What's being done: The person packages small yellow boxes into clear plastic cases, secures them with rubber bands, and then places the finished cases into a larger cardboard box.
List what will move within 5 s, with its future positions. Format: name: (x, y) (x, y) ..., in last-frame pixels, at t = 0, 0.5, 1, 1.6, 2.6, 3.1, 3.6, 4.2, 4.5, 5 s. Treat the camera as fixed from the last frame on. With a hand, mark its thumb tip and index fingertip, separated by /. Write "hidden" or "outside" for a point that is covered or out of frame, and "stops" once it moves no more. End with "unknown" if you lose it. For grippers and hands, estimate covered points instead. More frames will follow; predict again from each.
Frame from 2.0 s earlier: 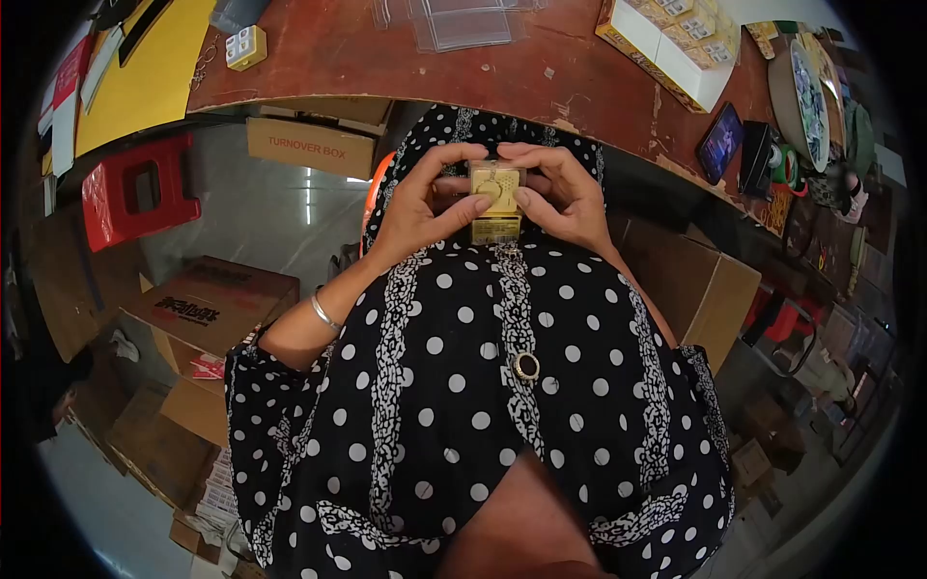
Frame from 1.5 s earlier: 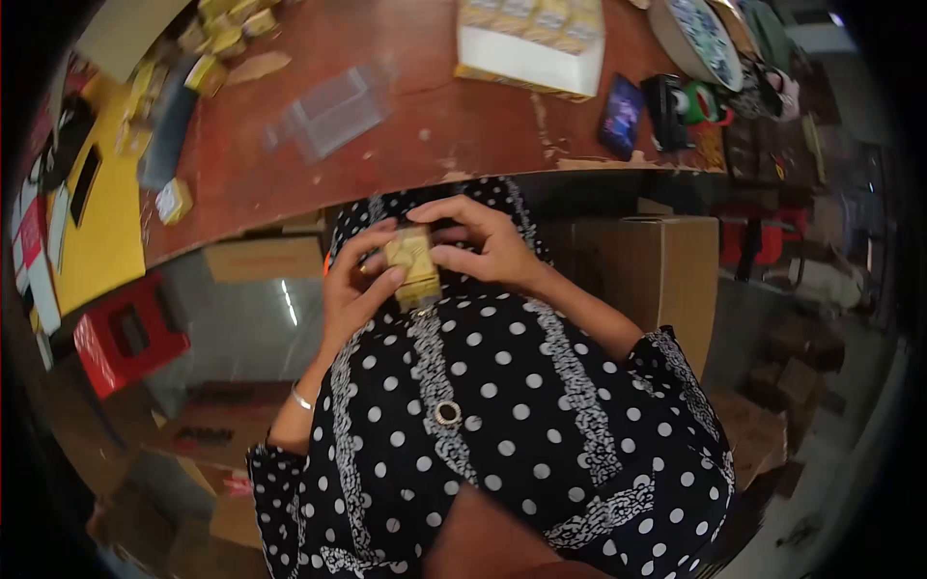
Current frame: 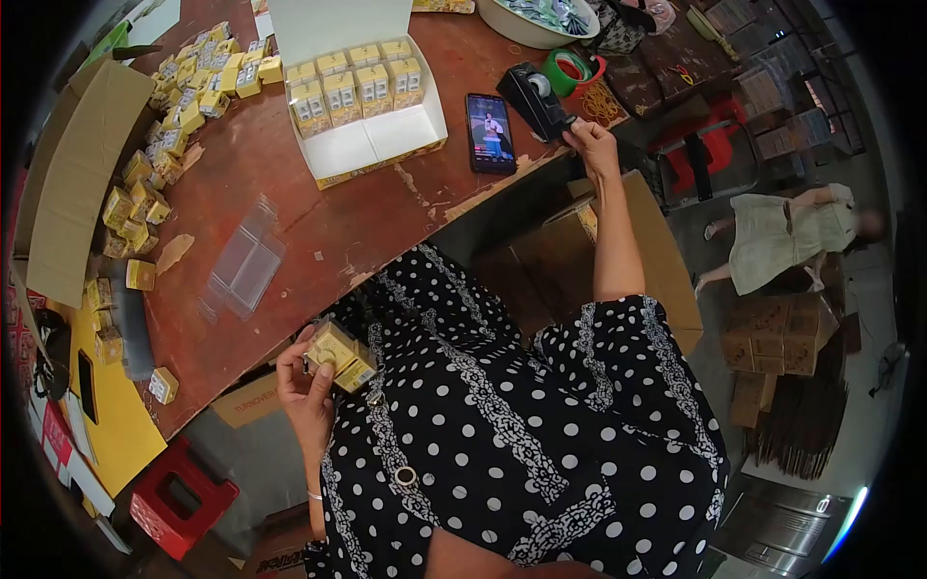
clear plastic case with yellow box and keychain: (340, 358) (286, 339) (263, 330) (284, 337) (339, 336) (331, 343) (344, 337) (343, 333) (265, 320) (227, 326)
left hand: (326, 365)/(307, 345) (293, 359)/(264, 340) (293, 351)/(274, 340) (301, 352)/(270, 337) (345, 366)/(318, 320) (343, 375)/(313, 329) (357, 370)/(327, 324) (355, 363)/(323, 319) (288, 347)/(245, 321) (251, 343)/(209, 329)
right hand: (574, 122)/(573, 127) (538, 95)/(532, 94) (289, 335)/(281, 329) (291, 322)/(271, 316) (558, 76)/(558, 79) (564, 102)/(567, 102) (573, 119)/(576, 118) (594, 117)/(594, 117) (536, 102)/(531, 93) (293, 294)/(293, 290)

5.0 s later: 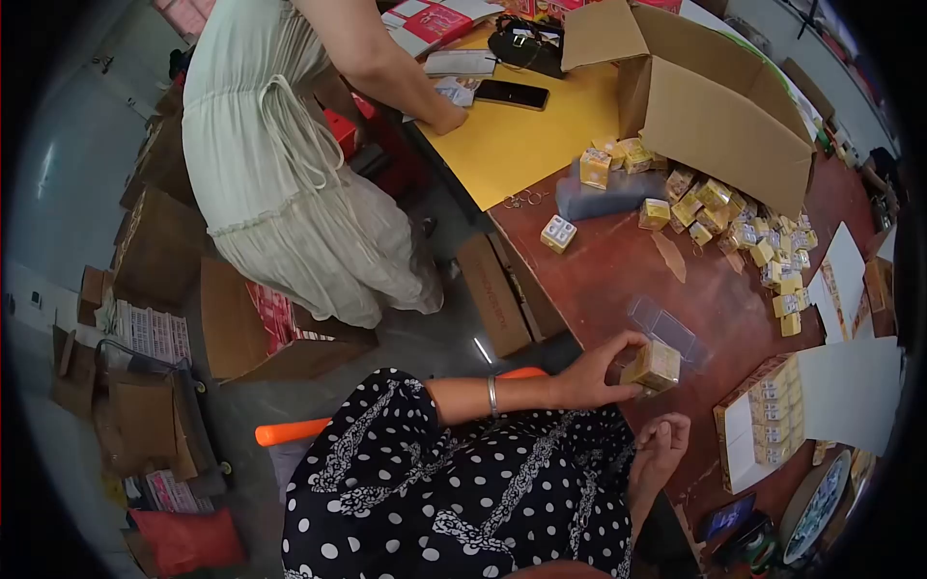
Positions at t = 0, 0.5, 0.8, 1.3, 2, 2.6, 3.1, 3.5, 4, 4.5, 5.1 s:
clear plastic case with yellow box and keychain: (653, 368) (663, 370) (661, 369) (662, 379) (667, 424) (669, 423) (667, 421) (671, 423) (670, 428) (669, 435) (669, 443)
left hand: (639, 392)/(648, 343) (644, 392)/(661, 343) (640, 392)/(655, 344) (643, 397)/(657, 357) (644, 439)/(663, 402) (651, 440)/(666, 402) (649, 437)/(665, 398) (643, 430)/(668, 399) (647, 431)/(672, 409) (646, 436)/(672, 420) (647, 458)/(668, 419)
right hand: (667, 425)/(667, 422) (689, 434)/(682, 436) (683, 430)/(679, 435) (687, 426)/(687, 421) (673, 450)/(676, 441) (691, 459)/(712, 449) (686, 459)/(713, 436) (674, 455)/(713, 426) (667, 456)/(704, 423) (668, 455)/(696, 424) (661, 454)/(707, 429)

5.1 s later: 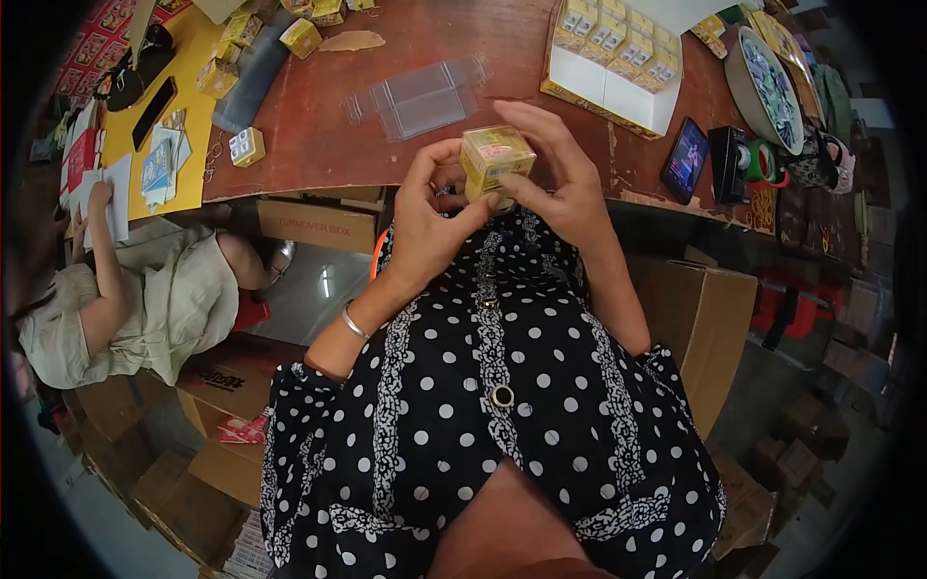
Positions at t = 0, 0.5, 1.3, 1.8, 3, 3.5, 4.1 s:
clear plastic case with yellow box and keychain: (495, 164) (549, 185) (577, 45) stops
clear folding plastic case: (422, 97) (422, 97) (422, 97) (436, 92) (452, 170) (425, 197) (394, 191)
small yellow printed box: (301, 38) (301, 38) (301, 38) (301, 38) (301, 38) (301, 38) (339, 36)
left hand: (495, 199)/(470, 146) (519, 205)/(550, 200) (561, 85)/(534, 30) (427, 104)/(418, 51) (446, 187)/(435, 145) (390, 191)/(395, 166) (362, 201)/(356, 172)
right hand: (504, 181)/(511, 109) (573, 159)/(533, 146) (582, 63)/(598, 39) (621, 71)/(637, 57) (550, 102)/(531, 87) (366, 38)/(372, 25) (333, 11)/(334, 20)

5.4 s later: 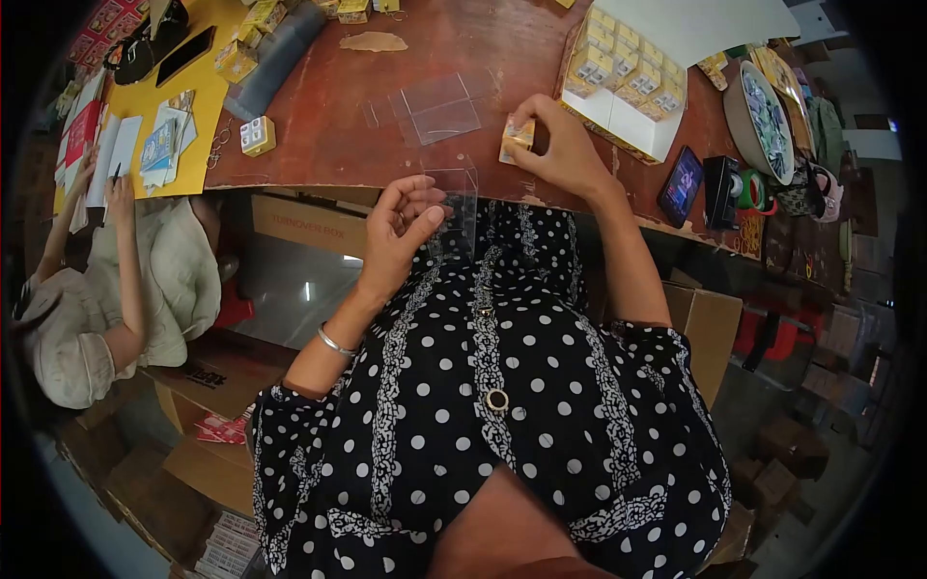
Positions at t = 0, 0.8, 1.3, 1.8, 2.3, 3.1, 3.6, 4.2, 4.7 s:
clear folding plastic case: (450, 213) (476, 209) (480, 211) (485, 220) (486, 228) (484, 243) (476, 262) (480, 261) (484, 258)
small yellow printed box: (519, 140) (527, 137) (493, 164) (490, 178) (494, 189) (485, 220) (475, 244) (480, 251) (486, 251)
left hand: (438, 210)/(432, 182) (469, 216)/(455, 171) (474, 213)/(455, 164) (480, 218)/(460, 161) (480, 225)/(456, 167) (473, 225)/(470, 193) (465, 247)/(464, 228) (467, 233)/(469, 227) (475, 262)/(480, 233)
right hand: (514, 153)/(507, 118) (541, 157)/(554, 133) (512, 182)/(512, 152) (509, 188)/(504, 165) (519, 195)/(510, 173) (501, 222)/(498, 196) (487, 238)/(490, 227) (490, 230)/(492, 230) (504, 247)/(503, 238)

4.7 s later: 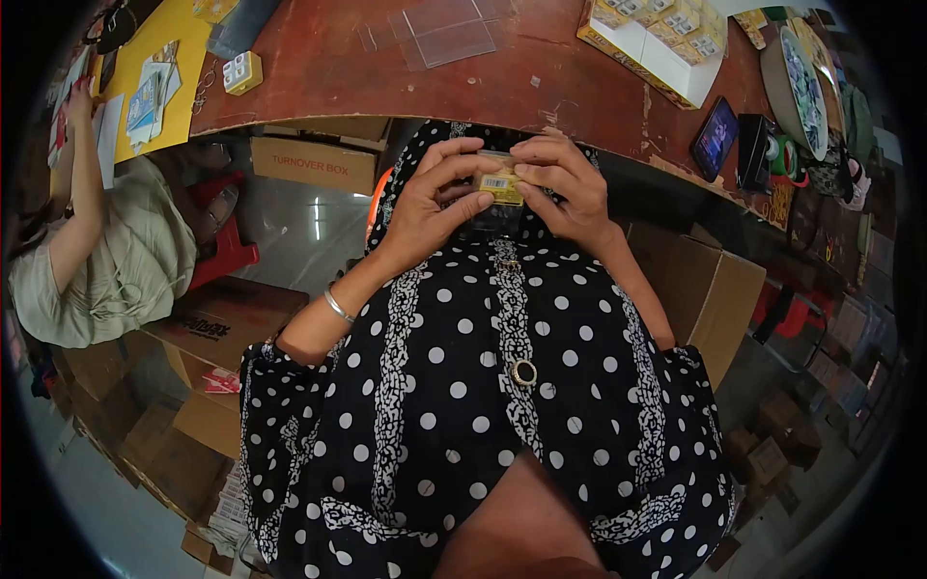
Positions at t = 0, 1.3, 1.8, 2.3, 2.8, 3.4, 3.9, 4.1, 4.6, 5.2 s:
clear folding plastic case: (497, 194) (454, 117) (424, 100) (414, 57) (463, 114) (481, 127) (505, 112) (511, 107) stops
small yellow printed box: (500, 187) (438, 132) (420, 112) (406, 76) (452, 132) (479, 141) (506, 126) stops
yellow keychain cube with white keys: hidden outside outside outside (540, 28) (503, 103) (533, 82) (542, 84) (553, 82) (577, 99)
left hand: (487, 199)/(493, 166) (441, 146)/(448, 80) (420, 126)/(418, 75) (359, 83)/(406, 5) (410, 137)/(456, 45) (461, 126)/(478, 78) (498, 111)/(507, 76) (510, 107)/(512, 73) (494, 109)/(502, 77) (491, 107)/(511, 77)
right hand: (521, 183)/(520, 172) (502, 34)/(499, 39) outside outside (566, 53)/(550, 14) (533, 75)/(509, 86) (545, 61)/(534, 66) (554, 53)/(546, 56) (586, 57)/(565, 39) (570, 98)/(574, 64)

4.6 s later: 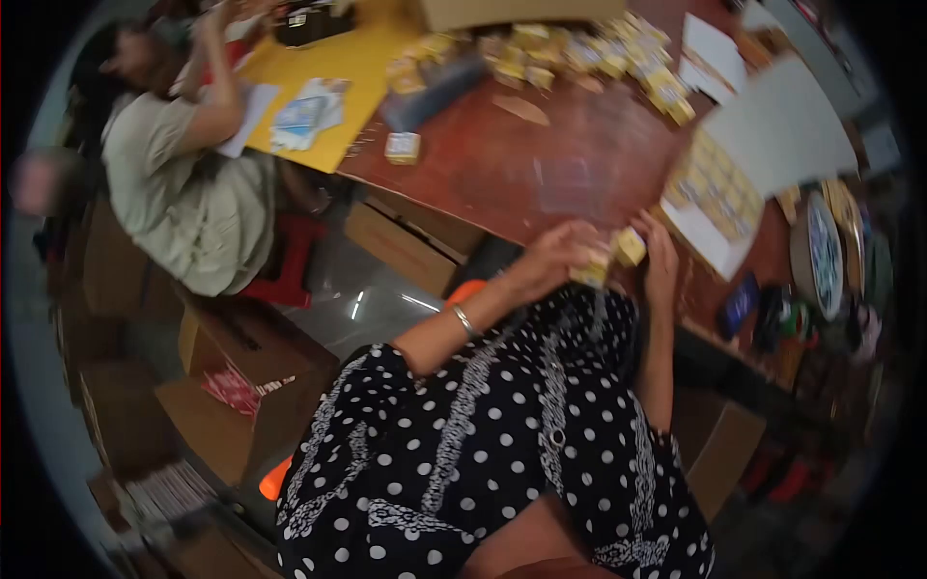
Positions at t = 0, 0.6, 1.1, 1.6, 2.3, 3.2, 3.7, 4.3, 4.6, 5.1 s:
clear folding plastic case: (597, 261) (598, 263) (599, 288) (608, 286) (607, 292) (603, 304) (588, 329) (589, 336) (586, 337) (597, 330)
small yellow printed box: (589, 268) (592, 271) (592, 297) (602, 295) (603, 295) (595, 325) (581, 345) (583, 350) (580, 352) (588, 347)
yellow keychain cube with white keys: (629, 246) (643, 261) (648, 261) (655, 248) (667, 256) (624, 288) (609, 315) (612, 320) (611, 322) (636, 321)
left hand: (587, 257)/(595, 235) (585, 254)/(602, 236) (589, 284)/(608, 262) (599, 283)/(615, 264) (602, 308)/(606, 265) (597, 321)/(600, 265) (583, 311)/(590, 299) (594, 318)/(598, 311) (585, 327)/(593, 315) (586, 322)/(601, 304)
right hand: (653, 231)/(641, 214) (636, 260)/(644, 235) (634, 262)/(642, 244) (634, 262)/(641, 244) (652, 273)/(672, 251) (617, 310)/(628, 276) (605, 327)/(611, 312) (607, 323)/(611, 317) (603, 331)/(606, 325) (691, 322)/(699, 303)

